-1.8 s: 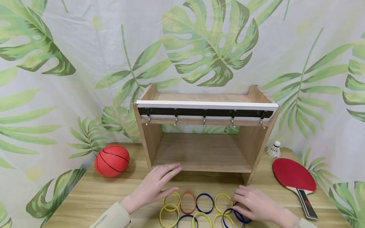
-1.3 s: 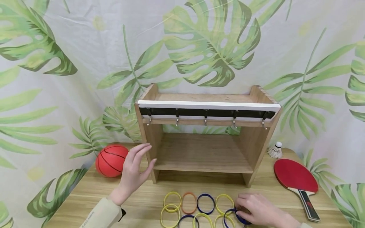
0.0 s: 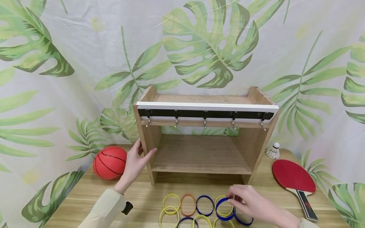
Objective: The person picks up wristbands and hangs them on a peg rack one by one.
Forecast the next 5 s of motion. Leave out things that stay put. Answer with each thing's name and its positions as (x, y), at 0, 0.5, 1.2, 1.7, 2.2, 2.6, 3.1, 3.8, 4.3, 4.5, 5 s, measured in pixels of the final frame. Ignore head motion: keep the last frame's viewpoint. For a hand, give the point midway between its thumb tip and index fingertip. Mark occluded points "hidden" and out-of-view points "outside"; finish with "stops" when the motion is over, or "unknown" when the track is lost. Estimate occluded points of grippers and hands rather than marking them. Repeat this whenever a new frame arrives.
blue wristband: (225, 209) (208, 186) (161, 137) (153, 131) (148, 133) stops
blue wristband: (244, 214) (244, 214) (244, 214) (244, 214) (244, 214) (244, 214) (244, 214) (243, 213) (240, 205) (233, 194) (199, 153)
left hand: (146, 142) (145, 143) (144, 145) (144, 145) (144, 145) (145, 145) (144, 143) (147, 149) (147, 151) stops
right hand: (219, 199) (204, 178) (156, 131) (147, 122) (153, 134) (197, 169) (235, 197) (238, 202) (235, 192) (227, 182) (197, 145)

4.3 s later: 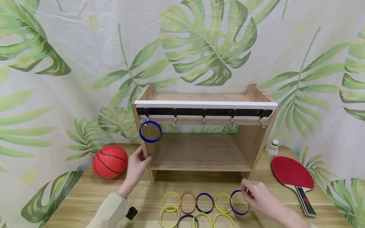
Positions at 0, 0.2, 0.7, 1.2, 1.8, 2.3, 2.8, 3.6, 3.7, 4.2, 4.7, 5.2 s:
blue wristband: (240, 203) (232, 192) (198, 152) (179, 129) (173, 133) stops
yellow wristband: (224, 203) (224, 203) (224, 203) (224, 203) (224, 203) (224, 203) (224, 203) (226, 203) (227, 202) (223, 177) (208, 136) (204, 133)
right hand: (235, 190) (227, 180) (196, 143) (172, 123) (178, 130) (211, 173) (222, 193) (223, 192) (222, 190) (217, 168) (204, 128) (201, 126)

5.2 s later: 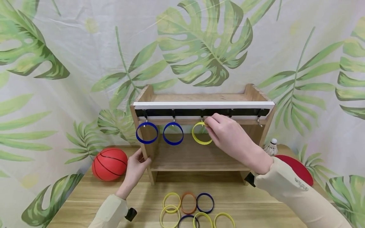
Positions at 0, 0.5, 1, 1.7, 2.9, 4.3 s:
yellow wristband: (225, 222) (225, 222) (225, 222) (226, 223) (233, 140) (229, 133)
right hand: (199, 127) (213, 162) (221, 212) (222, 213) (232, 133) (207, 196)

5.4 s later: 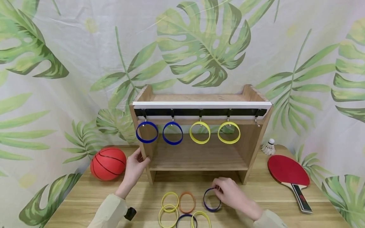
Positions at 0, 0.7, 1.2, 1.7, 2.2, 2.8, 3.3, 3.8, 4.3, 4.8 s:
blue wristband: (212, 199) (241, 160) (256, 133) stops
yellow wristband: (201, 222) (201, 222) (201, 222) (201, 222) (201, 222) (201, 222) (201, 223) (204, 220) (187, 190) (153, 141)
right hand: (206, 188) (236, 150) (257, 125) (258, 131) (227, 166) (200, 208) (197, 212) (197, 207) (184, 180) (152, 132)

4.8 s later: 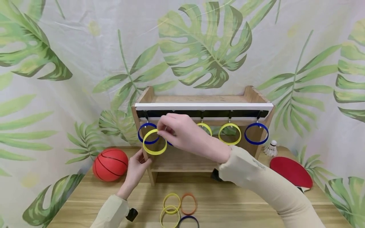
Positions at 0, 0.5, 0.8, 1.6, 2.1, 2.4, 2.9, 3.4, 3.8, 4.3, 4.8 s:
yellow wristband: (155, 142) (150, 133) stops
orange wristband: (189, 205) (189, 205) (189, 205) (189, 205) (189, 205) (189, 204) (191, 205) (189, 193) (180, 158) (174, 132) (174, 134)
right hand: (154, 133) (145, 124) (145, 127) (185, 190) (189, 197) (187, 198) (189, 194) (187, 181) (177, 150) (170, 125) (171, 126)

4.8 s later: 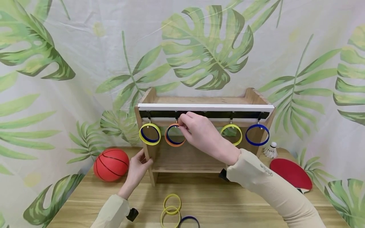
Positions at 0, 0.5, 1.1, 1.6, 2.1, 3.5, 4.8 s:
dark blue wristband: (189, 225) (189, 225) (189, 225) (189, 225) (198, 218) (204, 134) (203, 134)
right hand: (174, 127) (186, 161) (189, 216) (188, 218) (193, 205) (201, 125) (179, 202)

